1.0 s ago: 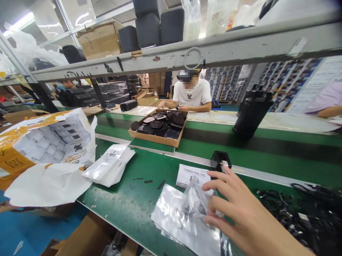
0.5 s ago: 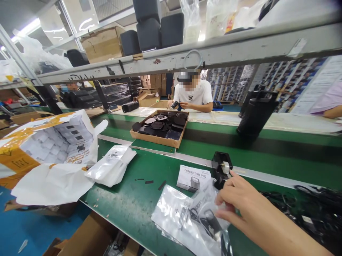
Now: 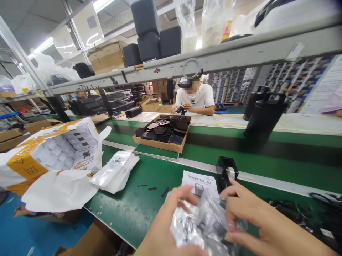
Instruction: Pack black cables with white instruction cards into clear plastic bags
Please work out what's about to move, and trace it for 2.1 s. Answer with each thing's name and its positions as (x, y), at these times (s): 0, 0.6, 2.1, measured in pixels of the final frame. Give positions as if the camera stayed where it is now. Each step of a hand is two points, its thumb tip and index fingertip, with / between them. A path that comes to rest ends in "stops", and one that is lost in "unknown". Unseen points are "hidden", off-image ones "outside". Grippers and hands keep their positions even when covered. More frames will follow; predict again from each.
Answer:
clear plastic bag with card and cable: (206, 224) (214, 231) (215, 225)
left hand: (204, 237)/(187, 186) (210, 209)/(207, 218) (208, 204)/(205, 209)
right hand: (225, 230)/(235, 235) (236, 234)/(248, 241) (227, 215)/(232, 228)

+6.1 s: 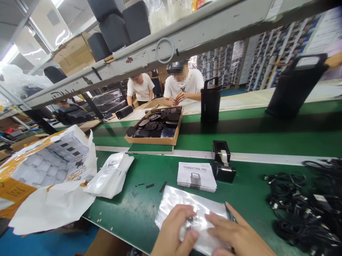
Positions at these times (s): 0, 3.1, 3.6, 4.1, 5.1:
clear plastic bag: (193, 217) (192, 217) (192, 216) (196, 216) (200, 223)
white instruction card: (196, 176) hidden hidden (205, 215) (191, 210)
left hand: (195, 230)/(196, 216) (209, 222)/(215, 218) (227, 254)/(220, 232) (222, 231)/(228, 237) (209, 214)/(211, 220)

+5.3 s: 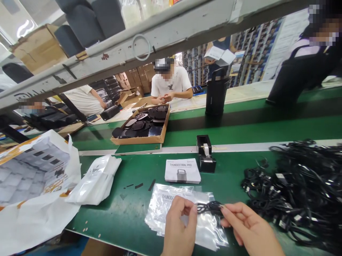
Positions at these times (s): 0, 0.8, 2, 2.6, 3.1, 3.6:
clear plastic bag: (184, 215) (177, 217) (182, 209) (185, 203) (183, 200) (186, 198)
white instruction card: (175, 204) (176, 215) (182, 205) (184, 200) (184, 197) (185, 196)
coiled black cable: (211, 208) (175, 200) (183, 219) (187, 214) stops
left hand: (193, 205)/(196, 212) (171, 182)/(173, 193) (171, 185)/(175, 185) (176, 187)/(173, 197) (174, 182)/(177, 187) (178, 187)/(181, 195)
right hand: (220, 206)/(222, 211) (177, 208)/(176, 212) (191, 185)/(192, 194) (206, 169)/(201, 166) (202, 160)/(204, 166) (187, 187)/(195, 205)

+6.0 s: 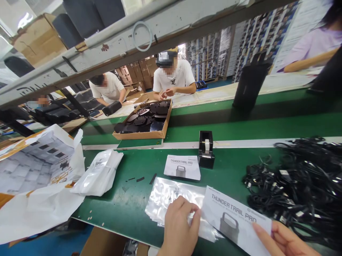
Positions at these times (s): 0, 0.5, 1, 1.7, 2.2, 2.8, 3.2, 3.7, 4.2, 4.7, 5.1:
clear plastic bag: (179, 205) (179, 202) (181, 203) (184, 205) (181, 207) (172, 202) (165, 208) (174, 211) (193, 207) (184, 200) (199, 196)
white instruction card: hidden hidden (187, 198) (180, 199) (177, 202) (165, 202) (162, 212) (169, 208) (176, 205) (182, 202) (198, 196)
coiled black cable: hidden hidden hidden (236, 171) (206, 201) (185, 198) (160, 211) (168, 210) (176, 209) (183, 208) (195, 205)
left hand: (194, 211)/(198, 213) (194, 214)/(197, 213) (198, 212)/(203, 217) (194, 208)/(198, 214) (195, 201)/(198, 209) (183, 198)/(187, 205) (154, 179)/(157, 189) (170, 206)/(191, 176) (185, 196)/(187, 199) (175, 184)/(172, 192) (184, 188)/(185, 183)

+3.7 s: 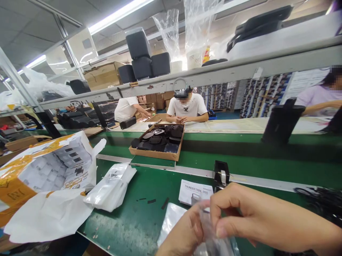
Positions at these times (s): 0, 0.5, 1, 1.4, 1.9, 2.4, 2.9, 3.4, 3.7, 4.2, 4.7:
clear plastic bag: (209, 235) (223, 238) (214, 229) (226, 229) (214, 237) (212, 236) (210, 232) (206, 228) (207, 230) (173, 249) hidden
white instruction card: (202, 233) (207, 231) (213, 230) (226, 229) (215, 234) (213, 233) (210, 227) (206, 222) (207, 224) (174, 244) hidden
coiled black cable: (200, 235) (207, 236) (213, 237) (222, 238) (204, 241) (208, 241) (207, 244) (205, 240) (208, 242) outside hidden
left hand: (206, 229)/(217, 205) (216, 223)/(215, 229) (206, 209)/(198, 218) (211, 216)/(208, 212) (201, 216)/(204, 214) (204, 212)/(200, 211) (200, 206)/(198, 213) (197, 206)/(194, 212) (200, 210)/(197, 217) (169, 218)/(163, 228) (154, 229)/(156, 229)
right hand: (215, 227)/(220, 241) (245, 250)/(247, 248) (241, 220)/(227, 190) (227, 199)/(218, 208) (222, 215)/(217, 218) (229, 218)/(221, 223) (224, 180)/(226, 187) (227, 210)/(231, 221) (209, 214)/(218, 236) (211, 230)/(214, 237) (209, 205)/(202, 203)

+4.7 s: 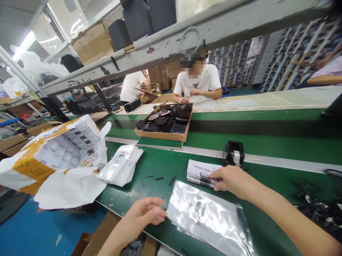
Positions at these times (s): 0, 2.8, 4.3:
white instruction card: (204, 174) (210, 213) (201, 210)
left hand: (160, 205)/(163, 204) (233, 229)/(239, 235) (221, 224)/(227, 234)

